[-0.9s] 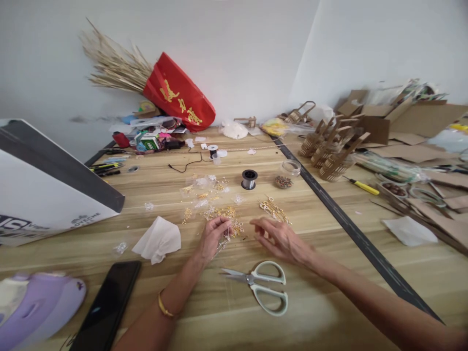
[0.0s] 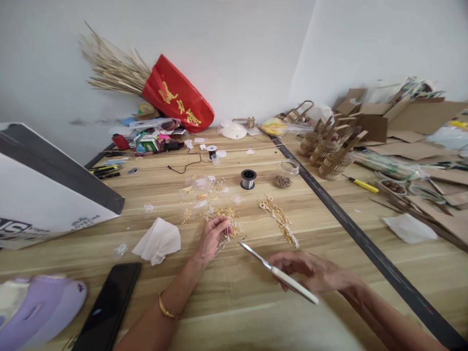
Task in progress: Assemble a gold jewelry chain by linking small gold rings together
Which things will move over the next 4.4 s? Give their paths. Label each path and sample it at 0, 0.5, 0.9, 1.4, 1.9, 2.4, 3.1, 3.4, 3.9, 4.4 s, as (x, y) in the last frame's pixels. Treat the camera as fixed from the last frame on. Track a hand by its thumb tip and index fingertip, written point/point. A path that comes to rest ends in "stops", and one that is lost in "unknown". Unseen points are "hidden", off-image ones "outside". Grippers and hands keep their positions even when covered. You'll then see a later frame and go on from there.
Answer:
white-handled scissors: (278, 272) (259, 246) (255, 244) (254, 245) (256, 245) (260, 240) (252, 272) stops
left hand: (231, 222)/(230, 222) (232, 220)/(228, 219) (237, 224)/(235, 225) (241, 229)/(241, 230) (241, 229)/(241, 231) (237, 225)/(235, 224) (229, 219)/(227, 214) (232, 221)/(231, 219) stops
right hand: (293, 296)/(267, 272) (262, 264)/(253, 239) (255, 258)/(252, 238) (255, 257)/(250, 237) (258, 253)/(251, 239) (261, 245)/(255, 234) (261, 277)/(251, 275) (256, 274)/(249, 269) (227, 229)/(229, 224) (234, 221)/(234, 224)

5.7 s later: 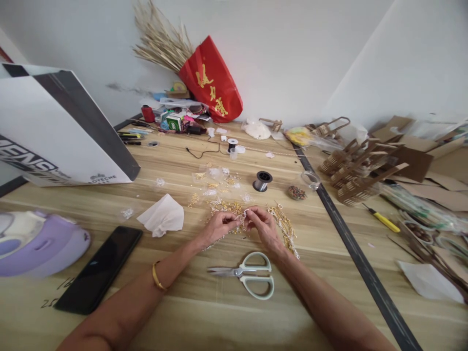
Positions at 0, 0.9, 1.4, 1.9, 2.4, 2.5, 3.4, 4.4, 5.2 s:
left hand: (243, 223)/(239, 230) (241, 218)/(242, 217) (243, 222)/(240, 220) (243, 222)/(239, 222) (242, 221)/(241, 225) (242, 220)/(240, 224) (241, 217)/(241, 223) (241, 219)/(239, 221) (240, 218)/(237, 219)
right hand: (249, 212)/(245, 216) (245, 216)/(241, 217) (244, 216)/(243, 219) (244, 216)/(243, 221) (245, 216)/(244, 221) (245, 215)/(245, 222) (242, 218)/(243, 220) (240, 221)/(240, 219) (244, 217)/(243, 220)

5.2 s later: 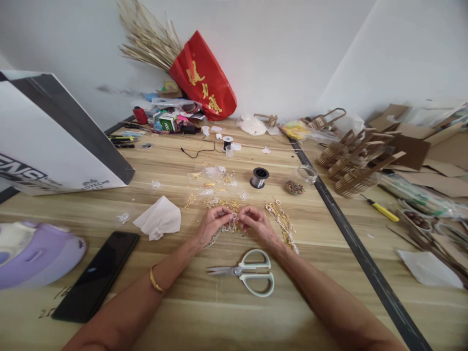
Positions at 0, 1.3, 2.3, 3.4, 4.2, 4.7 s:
white-handled scissors: (245, 272) (245, 272) (241, 274) hidden (257, 245) (270, 252)
thin beaded chain with ring clasp: (229, 227) (229, 229) (219, 229) (230, 229) (232, 231) (222, 232)
left hand: (236, 217)/(233, 218) (237, 220)/(236, 221) (231, 214)/(229, 214) (239, 221)/(238, 223) (241, 225)/(239, 226) (236, 215)/(234, 214)
right hand: (240, 216)/(240, 218) (242, 213)/(242, 218) (251, 279)/(235, 274) unknown

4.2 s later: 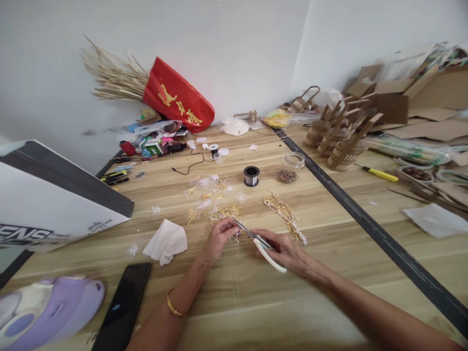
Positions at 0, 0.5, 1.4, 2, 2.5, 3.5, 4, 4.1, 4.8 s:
white-handled scissors: (260, 244) (274, 247) (263, 274) stops
thin beaded chain with ring clasp: (233, 237) (224, 240) (235, 238) (233, 232) (246, 221) (232, 254) (222, 254) (220, 255) (219, 259)
left hand: (240, 229)/(239, 230) (234, 221)/(232, 219) (244, 230)/(239, 227) (232, 218)/(241, 220) (240, 227)/(248, 235) (214, 270)/(212, 279) (202, 275)/(198, 284) (199, 277)/(196, 285) (189, 279)/(184, 297)
right hand: (259, 251)/(249, 234) (274, 253)/(260, 241) (245, 236)/(245, 230) (240, 221)/(241, 220) (258, 199)/(260, 199) (252, 234)/(256, 235) (245, 231)/(248, 232) stops

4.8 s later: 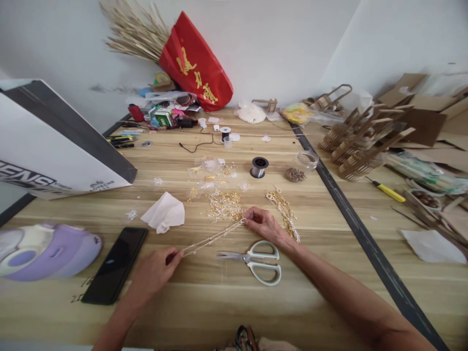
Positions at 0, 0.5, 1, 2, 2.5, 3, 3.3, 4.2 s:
thin beaded chain with ring clasp: (214, 239) (215, 239) (234, 229) (230, 233) (229, 234) (227, 234) (221, 235) (231, 233)
left hand: (183, 251)/(175, 265) (196, 244)/(188, 253) (242, 223)/(242, 222) (244, 226)/(238, 227) (244, 228)/(238, 229) (242, 226)/(236, 227) (239, 221)/(235, 222) (244, 224)/(239, 227)
right hand: (244, 222)/(247, 222) (245, 223)/(244, 224) (243, 223)/(244, 225) (242, 224)/(242, 226) (245, 213)/(246, 219) (244, 213)/(246, 219) (243, 215)/(244, 218) (243, 223)/(244, 226)

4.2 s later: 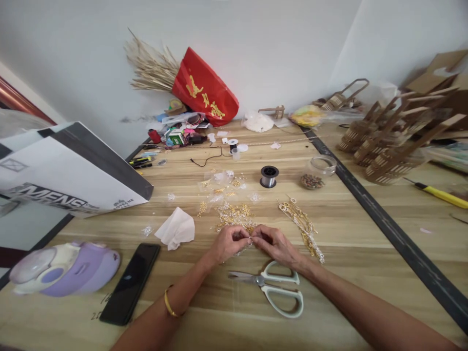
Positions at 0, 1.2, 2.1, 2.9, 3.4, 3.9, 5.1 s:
thin beaded chain with ring clasp: (240, 251) (223, 257) stops
left hand: (253, 241)/(249, 243) (223, 207)/(224, 210) (222, 206)/(223, 209) (225, 206)/(226, 208) (224, 204)/(225, 207) (226, 204)/(227, 207) (235, 207)/(231, 203)

